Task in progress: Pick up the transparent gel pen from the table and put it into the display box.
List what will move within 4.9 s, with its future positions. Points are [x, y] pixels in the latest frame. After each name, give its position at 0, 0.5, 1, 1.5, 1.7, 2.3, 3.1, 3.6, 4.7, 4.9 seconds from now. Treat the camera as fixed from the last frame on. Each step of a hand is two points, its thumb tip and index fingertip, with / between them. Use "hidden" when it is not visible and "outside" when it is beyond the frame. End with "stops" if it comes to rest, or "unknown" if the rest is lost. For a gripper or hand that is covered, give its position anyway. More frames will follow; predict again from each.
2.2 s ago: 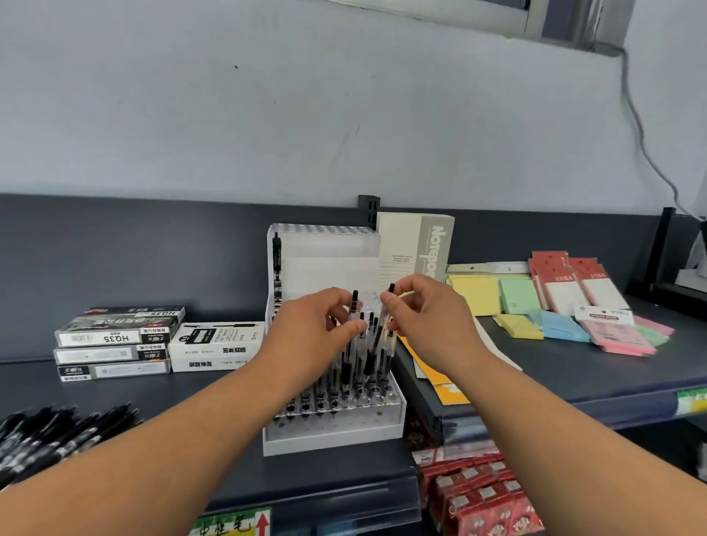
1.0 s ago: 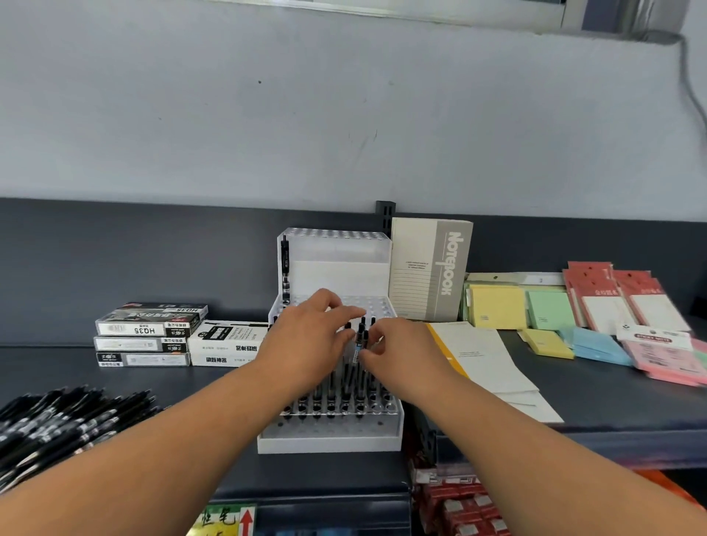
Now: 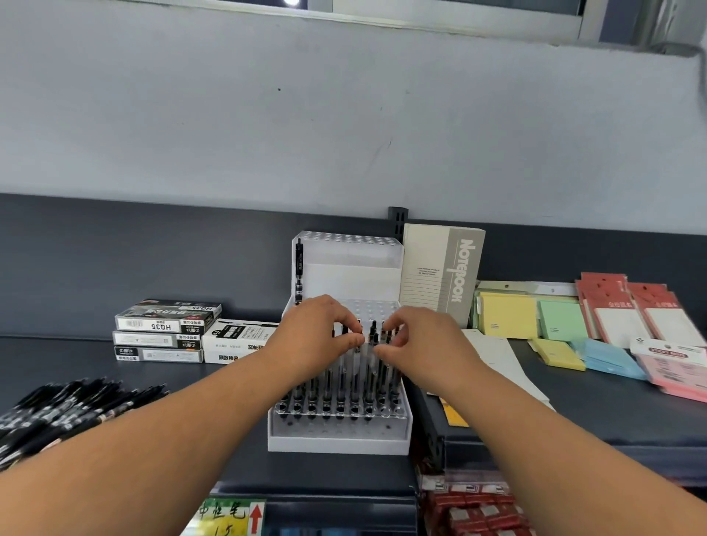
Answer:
left hand: [366, 333]/[363, 330] [213, 326]/[200, 279] outside outside outside outside outside outside outside outside
right hand: [371, 344]/[381, 326] [218, 337]/[241, 290] outside outside outside outside outside outside outside outside/[37, 448]

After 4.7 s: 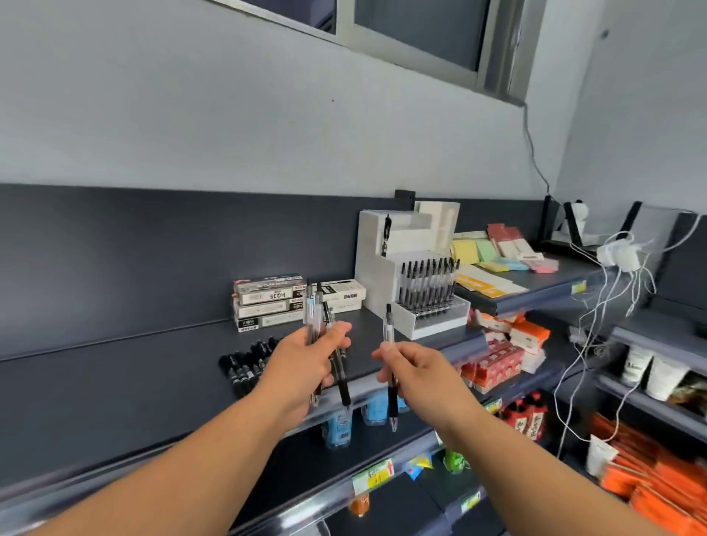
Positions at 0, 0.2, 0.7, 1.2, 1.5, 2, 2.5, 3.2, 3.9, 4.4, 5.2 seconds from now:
transparent gel pen: [390, 365] [434, 345] [477, 286] [464, 271] [455, 281] [465, 281] hidden hidden hidden hidden hidden
transparent gel pen: [336, 356] [385, 336] [435, 295] [450, 287] [454, 287] [465, 280] [473, 278] [465, 269] [459, 284] hidden hidden
transparent gel pen: [317, 337] [377, 304] [437, 266] [450, 259] [453, 259] [460, 254] [463, 244] [465, 258] [467, 256] [460, 268] [440, 285]
transparent gel pen: [310, 337] [370, 304] [433, 262] [447, 257] [450, 257] [457, 251] [461, 241] [464, 255] [465, 253] [460, 258] [430, 288]
left hand: [343, 324]/[349, 326] [398, 298]/[398, 307] [452, 269]/[441, 247] [461, 260]/[444, 242] [462, 262]/[445, 245] [462, 254]/[459, 240] [470, 242]/[466, 244] [461, 259]/[462, 256] [461, 258]/[464, 253] [457, 259]/[455, 257] [422, 288]/[419, 285]
right hand: [383, 340]/[369, 354] [429, 321]/[421, 318] [476, 272]/[470, 279] [462, 260]/[463, 263] [451, 274]/[456, 274] [469, 277]/[471, 277] [471, 284]/[470, 283] [462, 261]/[466, 261] [462, 279]/[464, 282] [460, 252]/[454, 254] [433, 270]/[437, 272]

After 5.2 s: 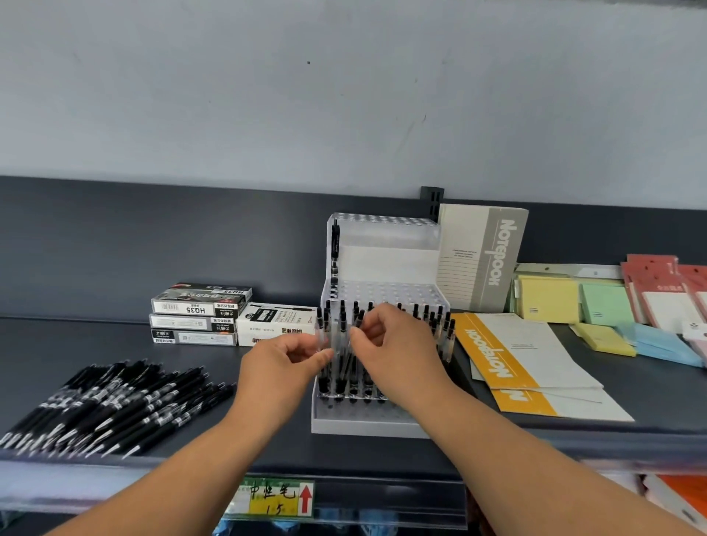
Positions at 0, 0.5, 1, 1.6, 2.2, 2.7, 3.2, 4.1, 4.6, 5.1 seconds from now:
left hand: [331, 352]/[325, 345] [336, 366]/[323, 354] [325, 322]/[334, 320] [303, 321]/[311, 314] outside outside outside outside outside outside
right hand: [351, 324]/[359, 331] [340, 332]/[350, 335] [338, 327]/[337, 330] [327, 322]/[343, 316] outside outside outside outside outside outside

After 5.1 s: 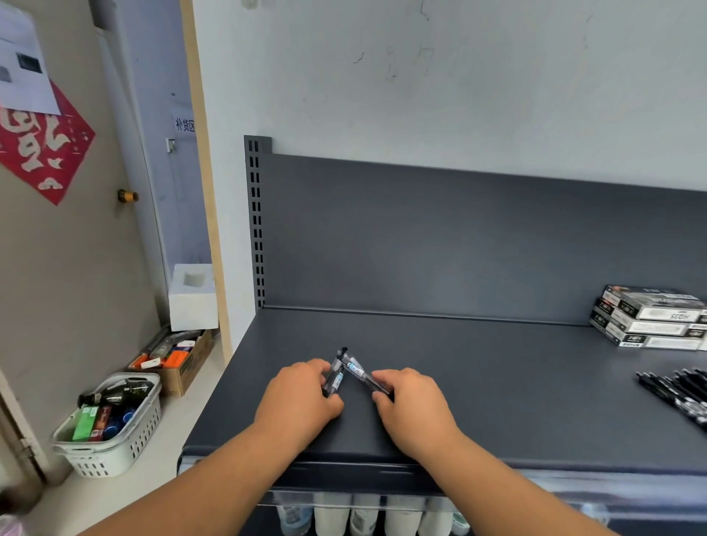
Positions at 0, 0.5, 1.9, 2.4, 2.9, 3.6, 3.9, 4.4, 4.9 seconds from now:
transparent gel pen: [373, 382] [387, 359] outside outside outside outside outside hidden hidden
transparent gel pen: [330, 385] [347, 379] outside outside outside outside outside outside outside
transparent gel pen: [330, 381] [349, 376] outside outside outside outside outside outside outside
transparent gel pen: [327, 386] [343, 381] outside outside outside outside outside outside outside
left hand: [337, 386]/[333, 355] [346, 386]/[345, 356] outside outside outside outside outside outside outside
right hand: [373, 385]/[365, 371] [393, 373]/[383, 359] outside outside outside outside outside outside outside

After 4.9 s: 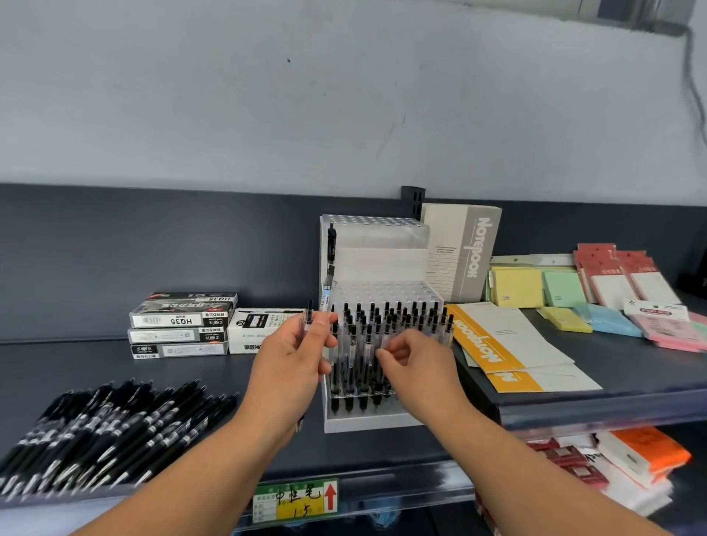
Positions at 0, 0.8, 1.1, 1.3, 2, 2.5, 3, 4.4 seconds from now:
transparent gel pen: [325, 307] [376, 328] [424, 334] [436, 329] [417, 348] [414, 353] [413, 354] [404, 360]
transparent gel pen: [307, 348] [355, 355] [369, 359] [387, 348] [401, 352] [399, 355] [397, 356] [390, 360]
left hand: [321, 310]/[338, 314] [371, 328]/[384, 338] [387, 320]/[376, 359] [402, 323]/[400, 317] [419, 341]/[411, 327] [412, 328]/[406, 322] [403, 325]/[407, 323] [343, 306]/[340, 317]
right hand: [379, 345]/[385, 347] [384, 296]/[381, 302] [434, 300]/[432, 300] [444, 298]/[446, 289] [414, 329]/[414, 318] [414, 325]/[417, 338] [408, 332]/[405, 329] [364, 321]/[357, 319]

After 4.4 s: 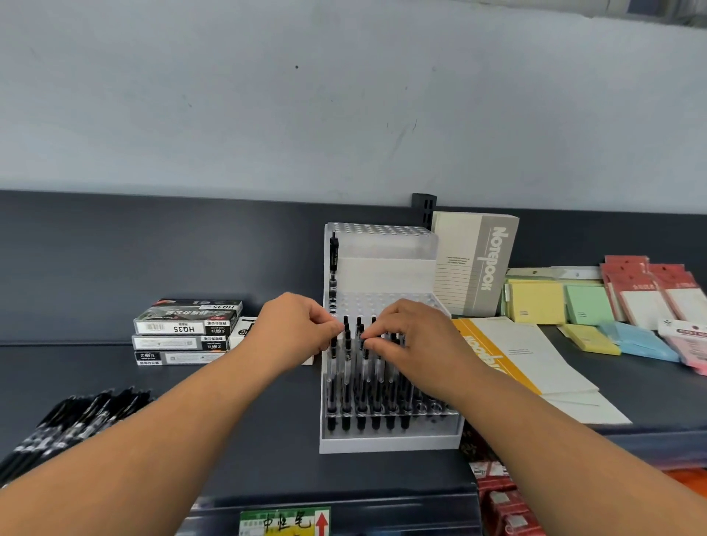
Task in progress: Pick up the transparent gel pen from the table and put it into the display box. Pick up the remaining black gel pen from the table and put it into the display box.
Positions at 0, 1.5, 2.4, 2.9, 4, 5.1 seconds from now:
pair of black gel pens: hidden [19, 450] [34, 419] [35, 418] [151, 319] [296, 254]
black gel pen: hidden [69, 440] [87, 422] [63, 421] [209, 315] [345, 270]
left hand: [342, 320]/[338, 333] [26, 421]/[29, 395] [42, 420]/[52, 395] [44, 416]/[55, 397] [169, 309]/[181, 303] [304, 259]/[309, 249]
right hand: [363, 338]/[356, 335] [33, 431]/[90, 386] [43, 433]/[112, 391] [55, 416]/[50, 431] [211, 275]/[223, 268] [344, 249]/[352, 237]

